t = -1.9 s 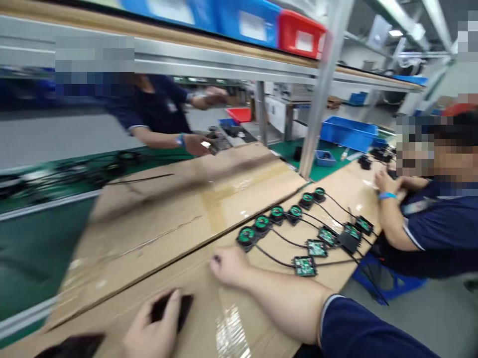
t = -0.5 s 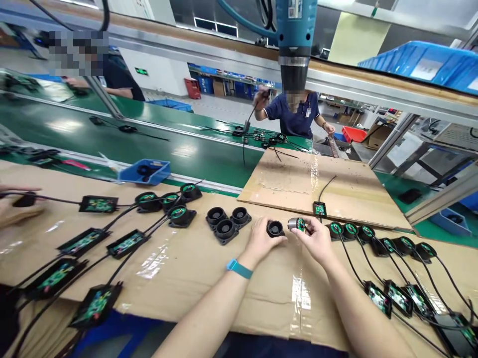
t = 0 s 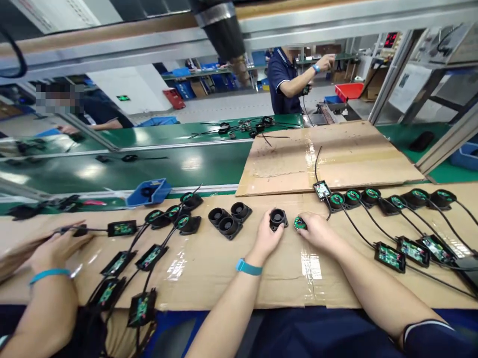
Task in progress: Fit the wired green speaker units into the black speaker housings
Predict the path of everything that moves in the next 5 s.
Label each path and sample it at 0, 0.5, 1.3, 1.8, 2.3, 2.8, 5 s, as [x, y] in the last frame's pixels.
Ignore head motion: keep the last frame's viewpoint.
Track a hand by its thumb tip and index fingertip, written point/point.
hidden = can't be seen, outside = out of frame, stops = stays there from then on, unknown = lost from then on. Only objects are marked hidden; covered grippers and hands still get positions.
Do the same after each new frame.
black speaker housing: [278, 218] [283, 224] [282, 225] [288, 224] [293, 223] [289, 222] [315, 211]
wired green speaker unit: [300, 223] [291, 222] [283, 223] [288, 221] [294, 218] [289, 219] [322, 207]
left hand: [282, 224]/[274, 208] [289, 228]/[283, 215] [292, 229]/[285, 216] [278, 231]/[275, 211] [274, 229]/[273, 211] [294, 239]/[282, 214] [317, 216]/[312, 201]
right hand: [299, 229]/[297, 222] [288, 228]/[289, 215] [285, 233]/[284, 220] unknown

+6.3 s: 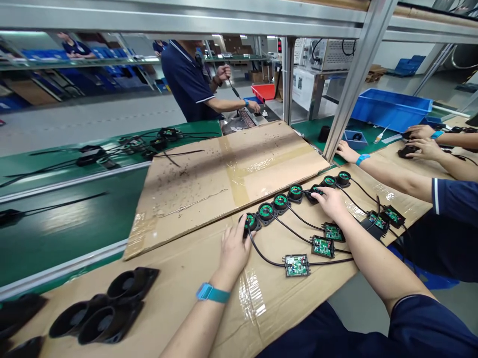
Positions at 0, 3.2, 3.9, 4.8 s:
black speaker housing: [132, 284] [193, 271] [197, 275] [209, 277]
wired green speaker unit: hidden [198, 183] [216, 254] [207, 274]
left hand: [253, 233]/[246, 214] [204, 266]/[195, 255] [208, 276]/[195, 265] [211, 281]/[203, 266]
right hand: [313, 192]/[316, 189] [199, 193]/[205, 185] [212, 264]/[222, 235] [200, 286]/[206, 270]

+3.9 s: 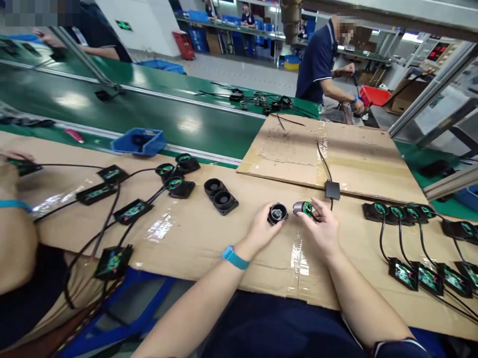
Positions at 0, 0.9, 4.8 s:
black speaker housing: [277, 213] [284, 221] [293, 205]
wired green speaker unit: [303, 209] [287, 218] [297, 202]
right hand: [301, 214]/[311, 199] [280, 222]/[286, 214] [291, 217]/[292, 207]

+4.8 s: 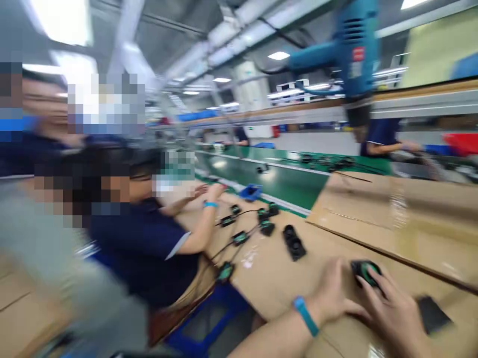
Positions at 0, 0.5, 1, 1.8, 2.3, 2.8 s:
black speaker housing: [364, 272] [362, 278] [359, 284] [357, 279] [357, 280] [352, 280]
wired green speaker unit: [367, 270] hidden hidden [358, 275] [358, 277] [355, 277]

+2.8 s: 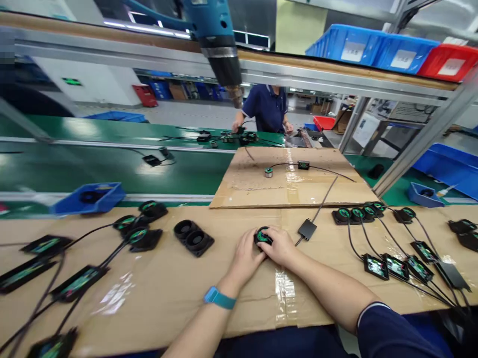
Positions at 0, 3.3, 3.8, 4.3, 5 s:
cardboard-covered board: [290, 179] hidden hidden [310, 172] [299, 162]
long thin silvery strip: hidden hidden hidden [221, 201] [204, 173]

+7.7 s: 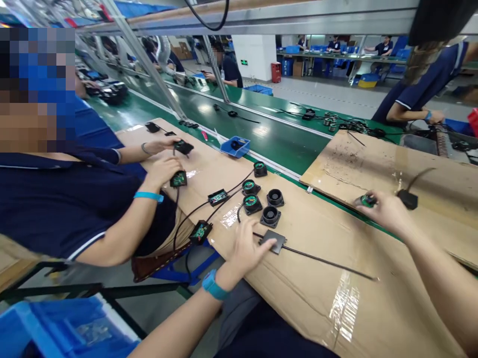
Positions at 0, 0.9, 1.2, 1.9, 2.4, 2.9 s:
black speaker housing: [270, 216] [317, 228] [326, 232] [331, 240] [331, 245] [335, 246]
wired green speaker unit: [367, 201] [336, 243] [342, 244] [361, 247] [340, 248] [340, 245]
left hand: [274, 238]/[262, 219] [325, 235]/[321, 218] [337, 245]/[329, 225] [334, 246]/[333, 231] [328, 248]/[337, 234] [332, 261]/[334, 228]
right hand: [356, 204]/[363, 197] [342, 250]/[345, 256] unknown

